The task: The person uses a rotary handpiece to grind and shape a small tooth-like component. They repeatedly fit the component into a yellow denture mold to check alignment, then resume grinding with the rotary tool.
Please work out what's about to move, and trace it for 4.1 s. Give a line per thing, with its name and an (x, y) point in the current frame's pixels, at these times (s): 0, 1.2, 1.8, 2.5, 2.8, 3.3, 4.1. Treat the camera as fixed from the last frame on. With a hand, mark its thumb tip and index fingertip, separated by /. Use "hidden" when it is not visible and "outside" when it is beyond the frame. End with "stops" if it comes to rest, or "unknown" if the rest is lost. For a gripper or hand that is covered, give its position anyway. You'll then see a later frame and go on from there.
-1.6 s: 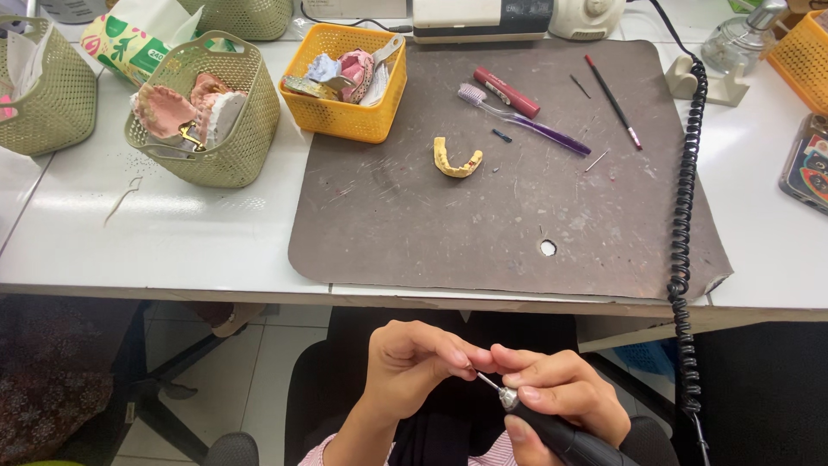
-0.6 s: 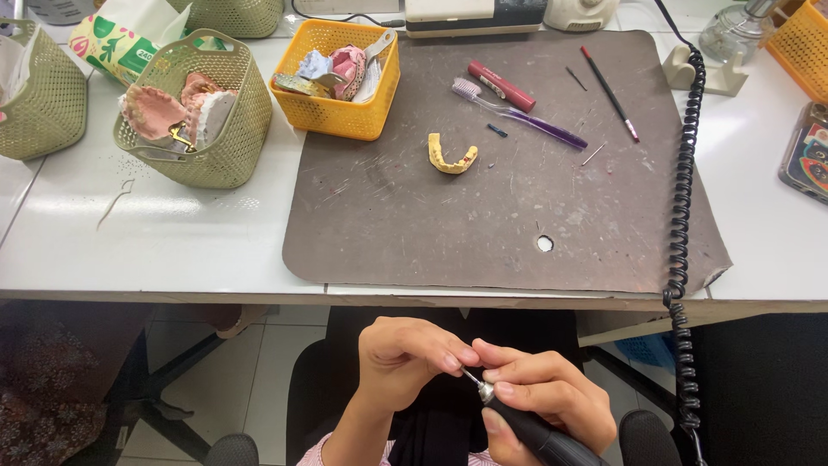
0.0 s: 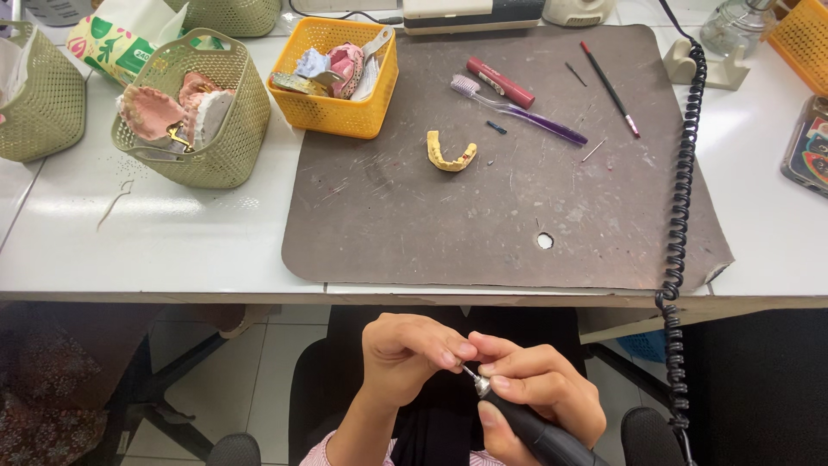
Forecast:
black rotary handpiece: (541, 436) (570, 436) (562, 437) (563, 441) (560, 440) (565, 439) (567, 440)
left hand: (456, 350)/(448, 359) (460, 356)/(455, 355) (461, 356)/(458, 357) (466, 365)/(460, 364) stops
right hand: (485, 399)/(500, 379) (506, 403)/(521, 380) (495, 405)/(512, 379) stops

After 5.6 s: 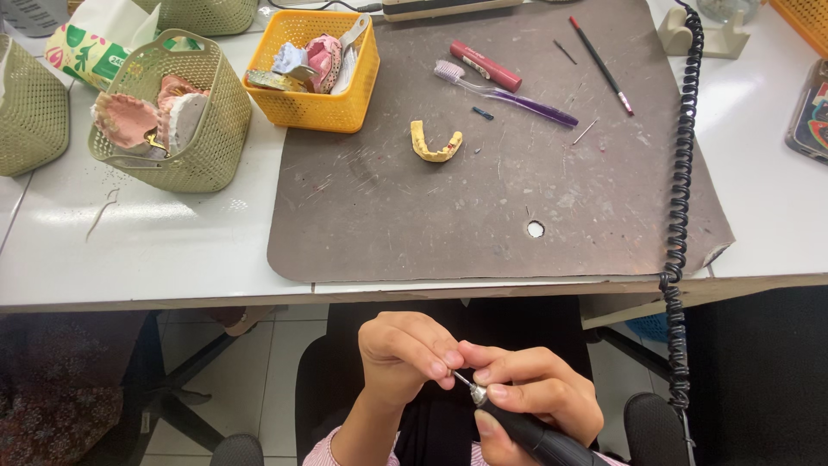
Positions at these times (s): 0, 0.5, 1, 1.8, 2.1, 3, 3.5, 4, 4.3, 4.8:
black rotary handpiece: (549, 443) (549, 443) (551, 443) (579, 439) (581, 431) (584, 433) (573, 437) (563, 435) (556, 439) (563, 435)
small tooth-like component: (452, 371) (449, 374) (449, 374) (467, 360) (471, 345) stops
left hand: (445, 371)/(437, 369) (446, 373)/(435, 371) (447, 371)/(437, 371) (457, 345)/(463, 336) (475, 352)/(475, 329) (460, 346)/(470, 340) stops
right hand: (477, 406)/(496, 387) (477, 408)/(496, 389) (478, 411)/(498, 391) (505, 404)/(521, 381) (507, 391)/(524, 367) (505, 395)/(523, 373) (495, 386)/(513, 367) stops

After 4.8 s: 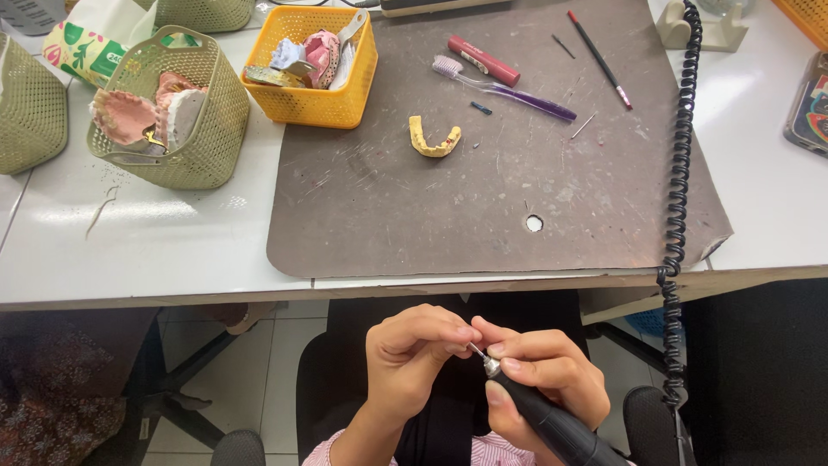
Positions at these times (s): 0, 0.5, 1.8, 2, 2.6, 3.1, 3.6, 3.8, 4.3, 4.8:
black rotary handpiece: (559, 427) (548, 430) (562, 417) (567, 418) (567, 418) (561, 417) (571, 419) (568, 415) (567, 412) (576, 412)
small tooth-like component: (468, 343) (462, 340) (463, 333) (465, 334) (463, 326) (464, 329) (464, 322) stops
left hand: (462, 338)/(466, 334) (458, 336)/(462, 331) (458, 331)/(466, 327) (458, 330)/(468, 326) (455, 322)/(468, 320) (459, 325)/(470, 321) (453, 318)/(467, 317) stops
right hand: (490, 376)/(509, 362) (485, 374)/(505, 360) (487, 369)/(507, 352) (491, 368)/(508, 352) (493, 368)/(510, 352) (489, 363)/(507, 349) (494, 366)/(510, 348) (492, 363)/(510, 345) (492, 356)/(509, 340) (498, 359)/(513, 341)

